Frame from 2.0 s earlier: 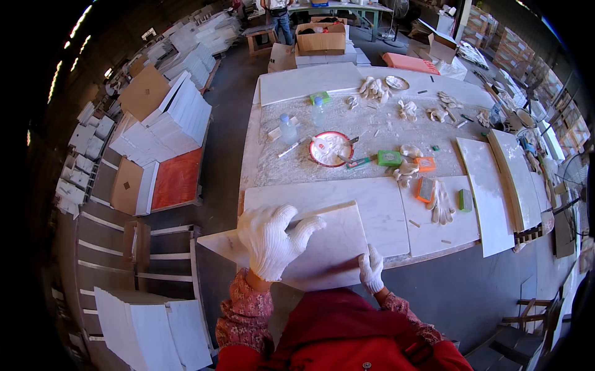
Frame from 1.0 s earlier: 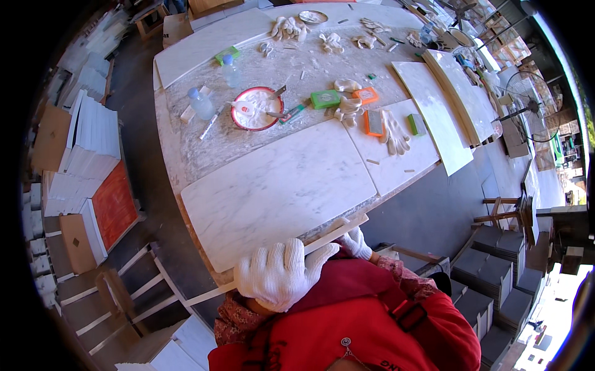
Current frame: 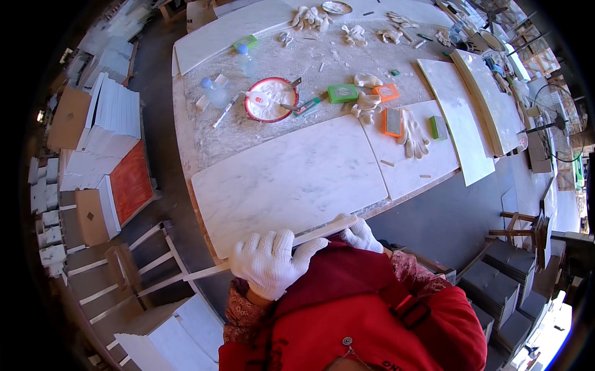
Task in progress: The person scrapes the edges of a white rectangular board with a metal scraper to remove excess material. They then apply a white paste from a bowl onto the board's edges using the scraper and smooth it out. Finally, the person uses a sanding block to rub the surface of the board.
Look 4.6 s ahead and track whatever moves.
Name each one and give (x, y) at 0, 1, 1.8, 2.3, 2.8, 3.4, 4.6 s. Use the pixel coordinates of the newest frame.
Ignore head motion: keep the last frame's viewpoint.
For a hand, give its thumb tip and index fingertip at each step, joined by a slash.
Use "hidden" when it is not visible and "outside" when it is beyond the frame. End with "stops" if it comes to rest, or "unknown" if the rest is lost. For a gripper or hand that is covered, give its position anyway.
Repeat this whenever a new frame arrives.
white rectangular marble board: (277, 249) (274, 247) (304, 214) (282, 210) (313, 201) (279, 210) (272, 211)
left hand: (320, 239)/(285, 249) (315, 247)/(271, 246) (245, 239)/(249, 242) (309, 170)/(290, 170) (303, 166)/(290, 164) (214, 236)/(197, 232) (315, 203)/(307, 185)
right hand: (338, 234)/(333, 225) (343, 228)/(336, 226) (377, 185)/(366, 184) (343, 202)/(345, 199) (352, 222)/(332, 225) (348, 226)/(332, 228) (285, 111)/(281, 106)

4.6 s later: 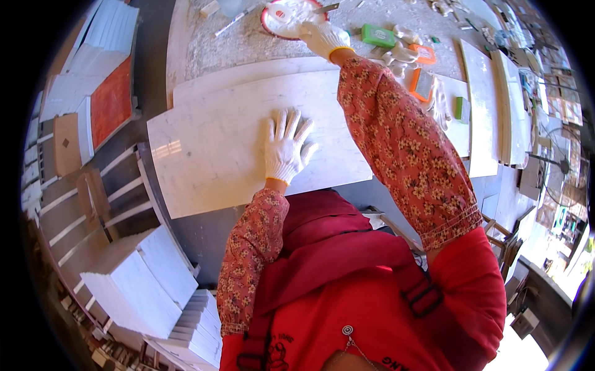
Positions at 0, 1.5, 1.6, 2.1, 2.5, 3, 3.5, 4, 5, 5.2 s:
flat metal scraper blade: (299, 33) (369, 155) (367, 153) (361, 159) (363, 165) (368, 168) (367, 167) (366, 162) (372, 172) (372, 172)
left hand: (313, 144)/(309, 121) (306, 138)/(302, 118) (306, 138)/(301, 118) (306, 138)/(302, 117) (306, 137)/(302, 117) (306, 136)/(299, 116) stops
right hand: (302, 35)/(299, 30) (377, 163)/(372, 151) (377, 162)/(371, 150) (375, 166)/(365, 155) (375, 172)/(367, 161) (374, 178)/(370, 166) (378, 175)/(374, 164) (377, 173)/(372, 162) (370, 185)/(375, 168) (370, 183)/(373, 167)

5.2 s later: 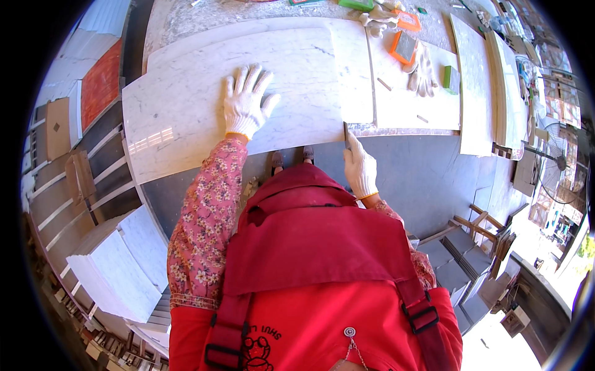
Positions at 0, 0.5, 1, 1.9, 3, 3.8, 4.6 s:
white rectangular marble board: (233, 98) (234, 98) (233, 98) (237, 94) (194, 85) (211, 38) (209, 38)
flat metal scraper blade: (347, 135) (346, 128) (339, 133) (390, 179) (334, 102) (339, 65) (377, 141)
right hand: (346, 150)/(350, 133) (347, 143)/(350, 128) (350, 141)/(346, 126) (392, 187)/(392, 177) (370, 111)/(358, 96) (380, 70)/(365, 62) (408, 140)/(395, 135)

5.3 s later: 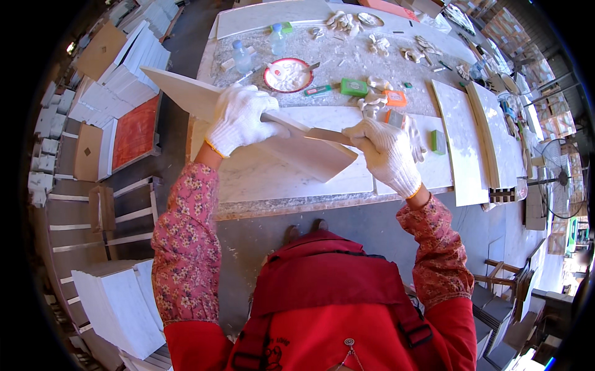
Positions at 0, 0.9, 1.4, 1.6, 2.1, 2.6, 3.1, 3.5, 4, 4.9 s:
white rectangular marble board: (256, 119) (253, 119) (253, 120) (253, 120) (253, 122) (253, 124) (250, 127) (251, 126) (247, 127) (237, 130)
flat metal scraper blade: (330, 136) (338, 153) (322, 148) (334, 152) (335, 156) (337, 143) (336, 159) (326, 138) (363, 175) (344, 153)
left hand: (283, 133)/(273, 114) (282, 129)/(274, 113) (277, 129)/(272, 116) (280, 131)/(272, 115) (282, 135)/(272, 117) (281, 137)/(270, 118) (279, 142)/(267, 125) (280, 139)/(267, 122) (277, 138)/(267, 121) (253, 135)/(229, 110)
right hand: (356, 137)/(352, 135) (365, 146)/(355, 146) (349, 139)/(338, 139) (359, 144)/(351, 145) (363, 158)/(355, 154) (364, 144)/(356, 139) (365, 167)/(358, 166) (353, 136)/(345, 133) (385, 156)/(377, 156) (342, 155)/(335, 154)

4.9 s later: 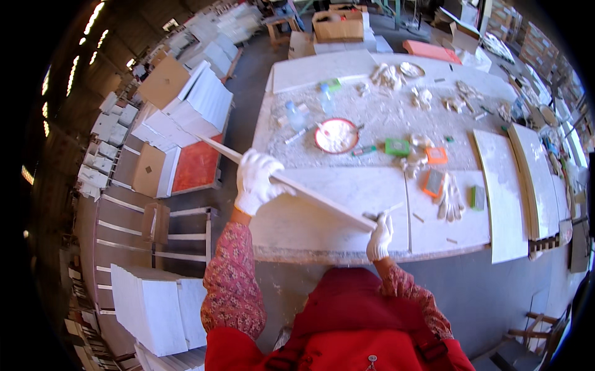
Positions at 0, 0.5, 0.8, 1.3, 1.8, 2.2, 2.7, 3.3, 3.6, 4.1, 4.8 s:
white rectangular marble board: (290, 185) (293, 188) (287, 193) (276, 211) (299, 221) (294, 223) (284, 237) (285, 236) (288, 237) (290, 235) (275, 237)
flat metal scraper blade: (386, 211) (382, 196) (380, 186) (374, 167) (384, 165) (379, 176) (348, 173) (352, 147) (350, 151) (342, 145) (258, 198)
left hand: (300, 194)/(282, 170) (311, 188)/(293, 174) (303, 187)/(283, 176) (241, 216)/(231, 220) (257, 230)/(257, 233) (263, 224)/(262, 228) (250, 225)/(251, 224) (248, 230)/(250, 225) (248, 231)/(251, 228) (250, 231)/(251, 224) (251, 225)/(253, 225)
right hand: (384, 213)/(378, 212) (389, 226)/(386, 224) (398, 222)/(393, 219) (373, 174)/(367, 182) (374, 178)/(374, 185) (370, 187)/(368, 188) (343, 185)/(347, 190) (359, 150)/(358, 146) (356, 147)/(357, 149) (351, 144)/(350, 145) (270, 190)/(265, 189)

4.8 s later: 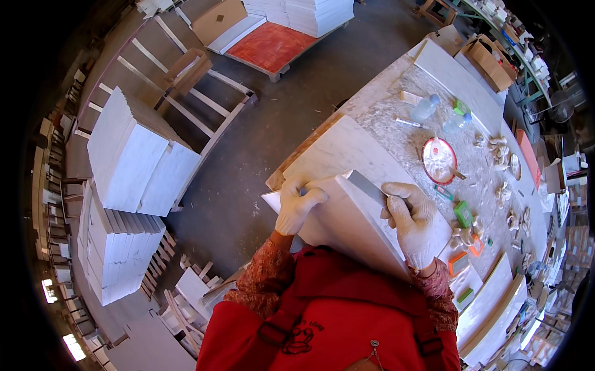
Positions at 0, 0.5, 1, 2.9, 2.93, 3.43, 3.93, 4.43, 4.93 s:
flat metal scraper blade: (369, 188) (359, 192) (361, 191) (362, 196) (360, 192) (399, 202) (441, 180) (443, 182) (445, 184)
small white glue bottle with red label: (435, 151) (435, 151) (435, 151) (435, 151) (435, 151) (435, 151) (435, 151) (450, 151) (439, 143)
left hand: (324, 193)/(322, 191) (323, 195)/(320, 193) (323, 195)/(320, 193) (314, 198)/(319, 187) (314, 199)/(319, 186) (309, 197)/(312, 190) (303, 198)/(306, 190) (320, 192)/(316, 193) (322, 190)/(318, 191)
right hand: (391, 197)/(384, 188) (386, 203)/(380, 193) (386, 201)/(380, 192) (386, 204)/(377, 199) (382, 199)/(374, 193) (417, 207)/(407, 204) (441, 185)/(444, 187) (428, 146)/(436, 147) (429, 144)/(433, 142)

